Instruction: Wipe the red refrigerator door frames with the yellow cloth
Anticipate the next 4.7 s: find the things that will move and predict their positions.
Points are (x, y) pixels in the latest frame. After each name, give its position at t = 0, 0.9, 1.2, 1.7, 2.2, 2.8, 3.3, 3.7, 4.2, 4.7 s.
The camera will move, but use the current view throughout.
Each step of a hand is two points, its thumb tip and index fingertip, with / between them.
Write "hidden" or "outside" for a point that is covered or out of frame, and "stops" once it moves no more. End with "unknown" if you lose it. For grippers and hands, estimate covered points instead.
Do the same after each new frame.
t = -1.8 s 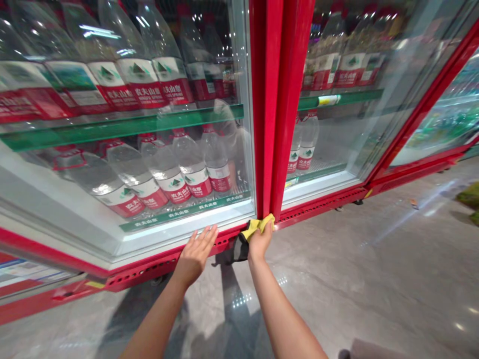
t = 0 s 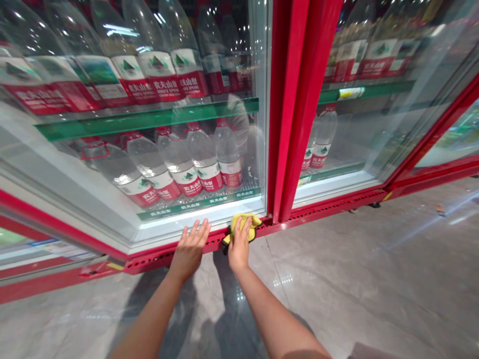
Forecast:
yellow cloth with dark edge: (243, 227) (241, 226) (235, 215) (215, 222) (191, 229) (179, 238) (142, 246) (133, 250) (120, 250) (133, 228)
left hand: (195, 246)/(211, 225) (186, 255)/(200, 233) (176, 259)/(190, 235) (164, 266)/(171, 238) (147, 277)/(150, 247) (130, 291)/(131, 260) (113, 303)/(109, 272) (109, 307)/(102, 279) (111, 308)/(99, 282) (119, 292)/(104, 265)
right hand: (239, 235)/(246, 214) (236, 235)/(223, 223) (229, 230)/(221, 214) (210, 235)/(196, 225) (191, 243)/(171, 241) (176, 252)/(156, 258) (138, 260)/(121, 265) (130, 263)/(107, 269) (117, 264)/(92, 269) (124, 254)/(105, 255)

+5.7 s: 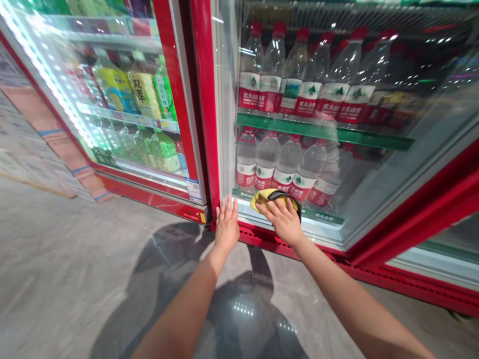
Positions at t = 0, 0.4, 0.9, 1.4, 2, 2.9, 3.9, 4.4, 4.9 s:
yellow cloth with dark edge: (275, 202) (295, 202) (320, 214) (329, 229) (333, 213) (358, 243) (386, 220) (345, 235) (336, 241)
left hand: (230, 223)/(236, 199) (246, 221)/(257, 200) (260, 223)/(272, 204) (269, 225)/(286, 209) (281, 224)/(301, 210) (294, 226)/(316, 214) (319, 223)/(349, 212) (308, 223)/(332, 211) (298, 219)/(319, 206)
right hand: (272, 217)/(257, 208) (290, 218)/(275, 208) (313, 226)/(300, 216) (322, 236)/(307, 228) (322, 224)/(320, 207) (349, 257)/(357, 235) (366, 235)/(391, 213) (338, 238)/(361, 225) (326, 237)/(345, 228)

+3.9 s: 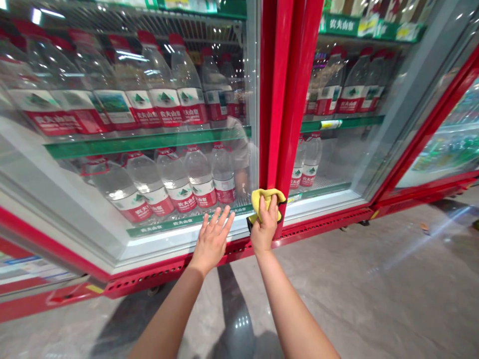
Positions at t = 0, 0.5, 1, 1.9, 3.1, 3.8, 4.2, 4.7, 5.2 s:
yellow cloth with dark edge: (266, 204) (250, 230) (248, 238) (237, 235) (222, 225) (207, 243) (175, 252) (163, 252) (140, 253)
left hand: (221, 234)/(233, 214) (210, 239)/(222, 219) (199, 242)/(208, 221) (200, 248)/(208, 229) (175, 265)/(179, 242) (140, 281)/(138, 255) (128, 289)/(126, 261) (119, 295)/(116, 265) (99, 307)/(91, 276)
right hand: (262, 223)/(263, 199) (248, 235)/(256, 215) (242, 238)/(251, 222) (231, 241)/(230, 222) (217, 240)/(212, 218) (203, 255)/(186, 244) (174, 262)/(152, 258) (156, 266)/(134, 264) (131, 270)/(106, 270)

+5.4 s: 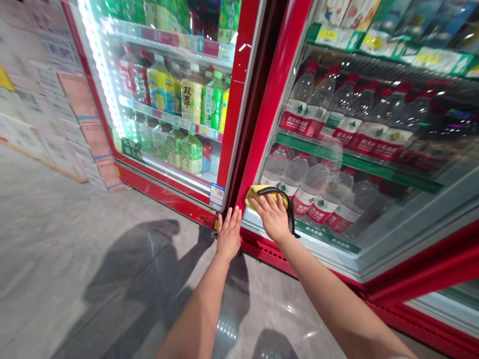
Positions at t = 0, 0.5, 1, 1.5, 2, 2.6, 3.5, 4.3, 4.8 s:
yellow cloth with dark edge: (270, 201) (261, 189) (264, 191) (269, 197) (272, 209) (296, 201) (334, 217) (363, 241) (391, 236)
left hand: (233, 232)/(241, 210) (230, 228)/(234, 205) (231, 224)/(235, 201) (238, 211)/(240, 189) (242, 210)/(247, 188) (251, 211)/(262, 191) (292, 217)/(313, 202) (323, 228)/(350, 219) (330, 228)/(362, 221)
right hand: (264, 212)/(253, 201) (252, 205)/(240, 195) (255, 203)/(245, 190) (261, 207)/(251, 194) (265, 215)/(253, 203) (291, 217)/(278, 204) (326, 231)/(316, 216) (355, 249)/(344, 233) (377, 246)/(367, 231)

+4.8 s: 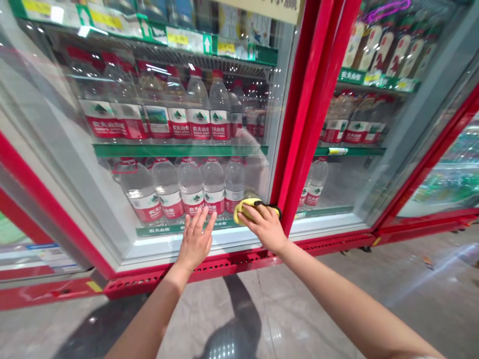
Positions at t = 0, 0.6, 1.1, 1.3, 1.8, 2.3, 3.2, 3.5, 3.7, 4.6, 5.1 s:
yellow cloth with dark edge: (255, 211) (273, 211) (267, 220) (261, 239) (256, 234) (258, 209) (229, 216) (251, 210) (225, 202) (200, 206) (185, 202)
left hand: (208, 232)/(216, 216) (214, 230)/(225, 214) (216, 230)/(226, 214) (214, 232)/(226, 216) (211, 232)/(225, 215) (213, 227)/(221, 209) (192, 229)/(194, 211) (178, 233)/(176, 214) (176, 234)/(168, 215) (161, 245)/(144, 220) (144, 249)/(119, 225)
right hand: (249, 226)/(237, 217) (266, 219)/(253, 210) (258, 230)/(258, 210) (254, 247)/(257, 227) (246, 231)/(260, 216) (244, 215)/(251, 193) (217, 226)/(203, 212) (238, 218)/(230, 205) (214, 214)/(204, 198) (186, 219)/(177, 215) (176, 216)/(156, 206)

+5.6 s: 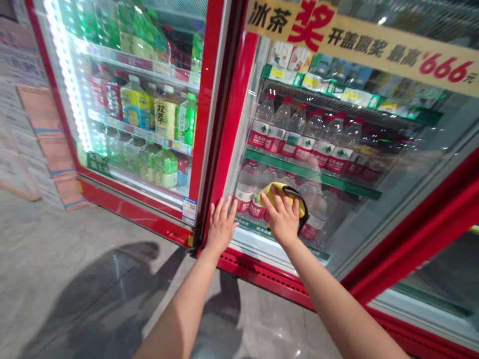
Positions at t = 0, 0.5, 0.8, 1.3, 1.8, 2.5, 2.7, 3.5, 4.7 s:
yellow cloth with dark edge: (284, 202) (269, 197) (259, 209) (246, 204) (241, 180) (243, 182) (241, 193) (277, 201) (333, 208)
left hand: (237, 222)/(238, 200) (226, 219)/(230, 201) (219, 220)/(224, 201) (212, 218)/(215, 199) (212, 220)/(214, 200) (214, 215)/(215, 195) (214, 214)/(214, 196) (232, 214)/(235, 195) (287, 216)/(296, 196)
right hand: (271, 212)/(261, 196) (258, 209)/(247, 195) (247, 217)/(233, 206) (232, 212)/(220, 205) (226, 192)/(215, 184) (231, 194)/(222, 178) (232, 207)/(217, 194) (264, 208)/(255, 191) (321, 218)/(310, 199)

